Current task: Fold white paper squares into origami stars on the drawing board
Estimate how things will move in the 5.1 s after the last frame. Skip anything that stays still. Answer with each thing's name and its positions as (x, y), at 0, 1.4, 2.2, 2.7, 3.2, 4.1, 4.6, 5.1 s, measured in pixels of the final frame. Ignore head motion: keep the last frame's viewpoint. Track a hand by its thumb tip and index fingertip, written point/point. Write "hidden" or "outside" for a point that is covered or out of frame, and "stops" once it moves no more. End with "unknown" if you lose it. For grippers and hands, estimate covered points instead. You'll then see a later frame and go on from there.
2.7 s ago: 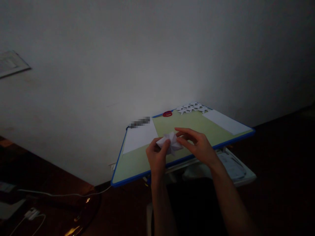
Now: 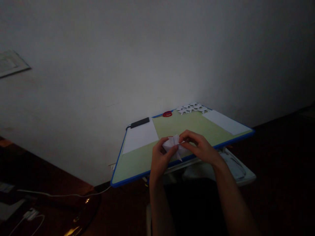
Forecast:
white folded origami paper: (175, 146) (178, 140) (176, 136) (172, 142) (171, 144) (173, 143) stops
left hand: (179, 145)/(175, 140) (145, 123)/(142, 112) (180, 139)/(177, 136) (176, 141)/(174, 139) (175, 142)/(173, 140) (176, 142)/(169, 137) (175, 141)/(173, 138) (177, 142)/(175, 139)
right hand: (181, 143)/(180, 143) (184, 137)/(182, 136) (182, 137)/(181, 136) (178, 138)/(177, 138) (175, 139)/(174, 141) (176, 138)/(176, 136) stops

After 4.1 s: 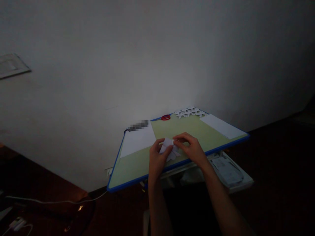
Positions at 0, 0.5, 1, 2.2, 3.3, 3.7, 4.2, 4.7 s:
left hand: (173, 146)/(167, 141) (172, 145)/(171, 142) (175, 147)/(173, 143) (174, 147)/(173, 142) (175, 148)/(172, 140) (175, 147)/(169, 139) stops
right hand: (174, 142)/(174, 140) (174, 142)/(174, 141) (174, 143)/(172, 141) (174, 141)/(173, 139) (174, 141)/(173, 140) (171, 147)/(171, 144) stops

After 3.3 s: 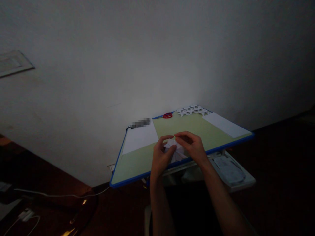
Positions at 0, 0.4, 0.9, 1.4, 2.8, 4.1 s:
white folded origami paper: (176, 148) (175, 147) (176, 147) (176, 148) (175, 147) (171, 139)
left hand: (177, 146)/(174, 138) (177, 144)/(171, 137) (177, 144)/(170, 135) (178, 144)/(170, 136) (175, 143)/(171, 135) (172, 141)/(165, 134)
right hand: (176, 139)/(175, 137) (174, 144)/(173, 142) (173, 143)/(173, 142) (175, 142)/(174, 144) (175, 138)/(174, 143) (175, 138)/(177, 138)

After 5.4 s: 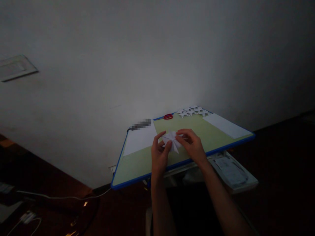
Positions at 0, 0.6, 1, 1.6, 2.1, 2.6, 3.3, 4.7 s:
left hand: (172, 142)/(165, 133) (169, 139)/(165, 135) (172, 140)/(172, 141) (175, 143)/(174, 143) (176, 144)/(175, 144) (175, 143)/(174, 145) (174, 142)/(174, 144) (171, 142)/(171, 143)
right hand: (177, 137)/(177, 135) (174, 141)/(174, 139) (174, 142)/(176, 141) (176, 142)/(178, 142) (177, 141)/(179, 142) (175, 142)/(177, 142) (175, 141)/(176, 142) (173, 143)/(172, 143)

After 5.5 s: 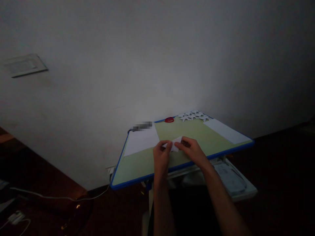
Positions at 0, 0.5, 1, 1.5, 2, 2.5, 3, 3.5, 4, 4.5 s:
white folded origami paper: (174, 144) (174, 140) (173, 138) (172, 137) (171, 137) (170, 139) (169, 140) (170, 140) (171, 140) (173, 140)
left hand: (172, 142)/(171, 143) (175, 142)/(173, 143) (173, 141)/(171, 147) (167, 140)/(167, 142) (166, 139)/(166, 142) (166, 139)/(166, 143) (165, 139)/(166, 145) (169, 140)/(167, 144) (169, 140)/(169, 145) (172, 141)/(169, 148)
right hand: (174, 143)/(177, 147) (177, 140)/(178, 142) (177, 139)/(178, 143) (176, 140)/(177, 141) (175, 140)/(176, 143) (174, 141)/(175, 145) (173, 142)/(175, 147) (173, 141)/(174, 147) (172, 142)/(172, 145) (174, 140)/(174, 142)

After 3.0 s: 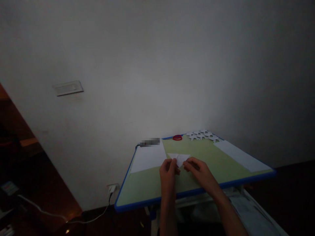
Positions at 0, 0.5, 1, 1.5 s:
left hand: (176, 159)/(177, 165) (180, 160)/(178, 164) (180, 160)/(179, 165) (183, 161)/(179, 168)

